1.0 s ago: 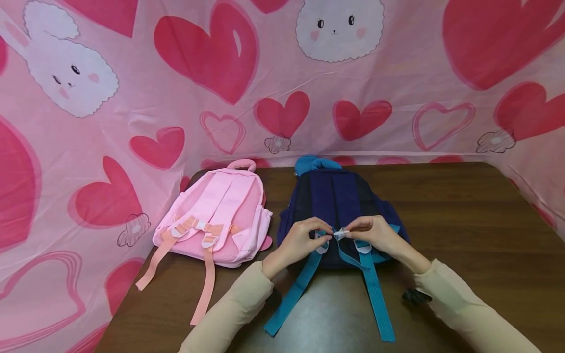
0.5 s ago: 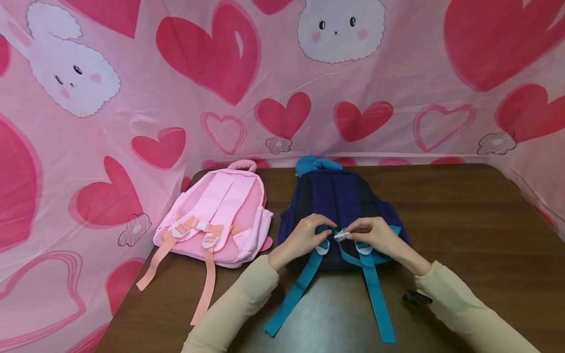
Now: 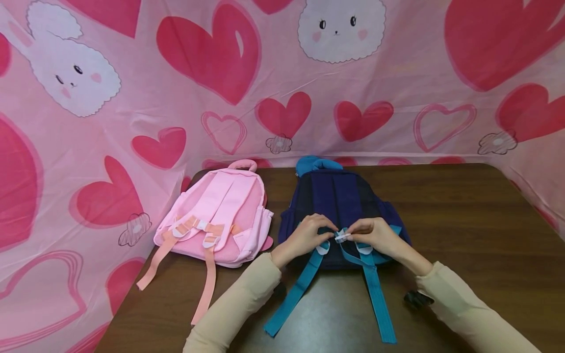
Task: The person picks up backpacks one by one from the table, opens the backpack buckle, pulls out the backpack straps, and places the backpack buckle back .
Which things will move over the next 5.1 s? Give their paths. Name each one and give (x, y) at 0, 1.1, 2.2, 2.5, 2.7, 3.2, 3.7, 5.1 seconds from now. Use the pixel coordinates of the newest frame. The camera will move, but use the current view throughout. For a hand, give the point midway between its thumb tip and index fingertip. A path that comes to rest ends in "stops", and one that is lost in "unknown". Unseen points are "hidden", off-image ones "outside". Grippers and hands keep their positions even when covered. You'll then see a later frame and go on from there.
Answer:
left hand: (336, 234) (343, 236) (342, 233) (340, 230) (338, 229) (335, 226) (332, 225) (328, 227)
right hand: (348, 237) (356, 237) (357, 237) (356, 238) (356, 238) (355, 239) (354, 241) (354, 253)

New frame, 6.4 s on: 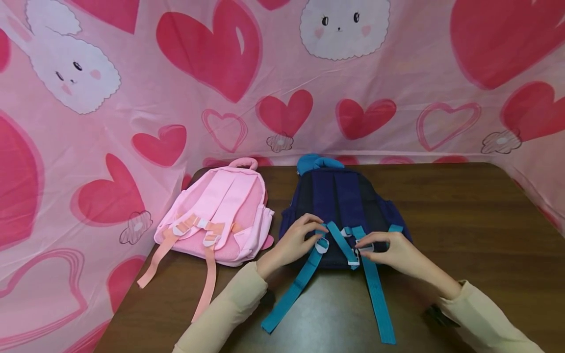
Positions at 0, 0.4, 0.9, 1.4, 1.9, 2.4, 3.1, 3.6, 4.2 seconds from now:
navy backpack with teal straps: (343, 211) (343, 211) (343, 212) (343, 212) (352, 213) (367, 213) (391, 212) (408, 212) (427, 213)
left hand: (325, 236) (316, 245) (309, 254) (308, 258) (317, 258) (334, 257) (361, 258) (380, 259) (402, 260)
right hand: (360, 253) (368, 251) (370, 253) (370, 257) (381, 258) (398, 259) (429, 256) (451, 256) (477, 256)

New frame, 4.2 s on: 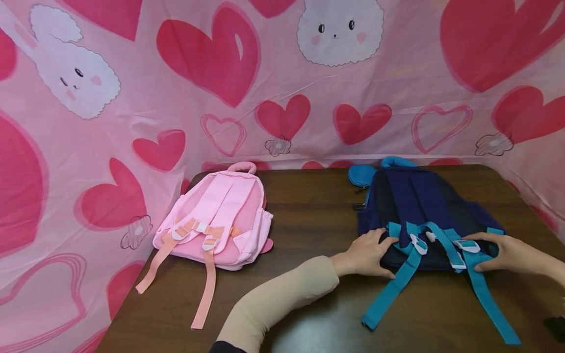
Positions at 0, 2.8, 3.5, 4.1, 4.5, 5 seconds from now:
navy backpack with teal straps: (425, 214) (458, 212) stops
left hand: (400, 261) (387, 252) (336, 245) (300, 240) (275, 239) (250, 238)
right hand: (474, 257) (499, 238) (425, 238) (374, 237) (344, 239) (311, 247)

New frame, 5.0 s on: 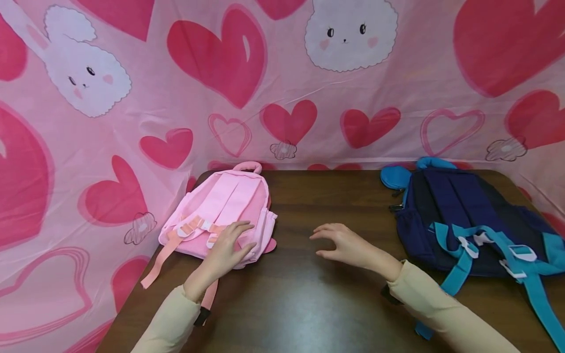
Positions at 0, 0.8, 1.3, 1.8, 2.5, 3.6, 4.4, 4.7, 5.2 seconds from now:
pink backpack: (222, 218) (222, 218) (222, 218) (223, 218) (224, 217) (234, 219) (257, 220) (267, 220) (279, 220)
left hand: (254, 238) (217, 232) (196, 231) (186, 230) (186, 232) (198, 239) (225, 243) (235, 244) (249, 246)
right hand: (314, 249) (277, 253) (256, 258) (244, 259) (245, 262) (259, 264) (291, 268) (304, 268) (321, 269)

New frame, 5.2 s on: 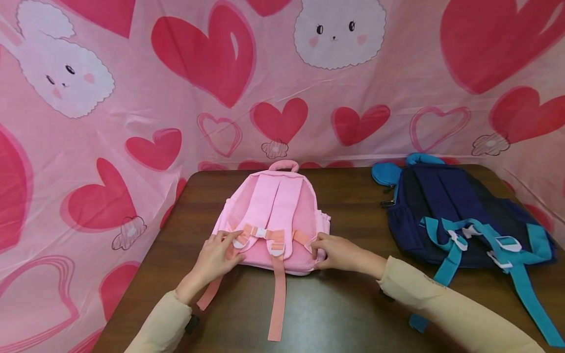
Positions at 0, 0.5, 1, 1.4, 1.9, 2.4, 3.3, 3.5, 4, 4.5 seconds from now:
pink backpack: (273, 220) (286, 219) (302, 219) (315, 220) (325, 219) stops
left hand: (243, 247) (257, 249) (276, 251) (291, 253) (305, 254) (303, 250) (317, 237) stops
right hand: (316, 267) (334, 267) (357, 266) (372, 267) (388, 266) (387, 263) (341, 243) (337, 240) (330, 237) (324, 239)

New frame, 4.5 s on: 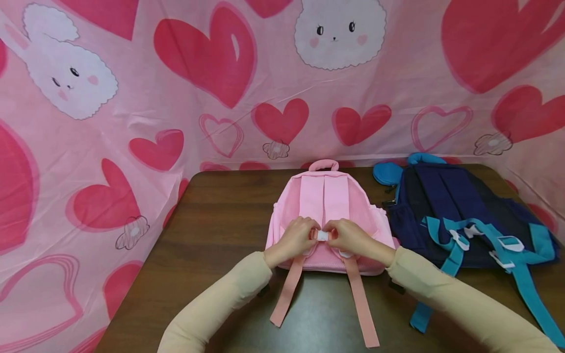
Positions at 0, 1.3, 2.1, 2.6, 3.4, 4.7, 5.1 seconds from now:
left hand: (318, 237) (322, 229) (322, 229) (319, 228) (306, 221) stops
right hand: (325, 239) (326, 230) (327, 231) (331, 232) (338, 241) (336, 233) (324, 223)

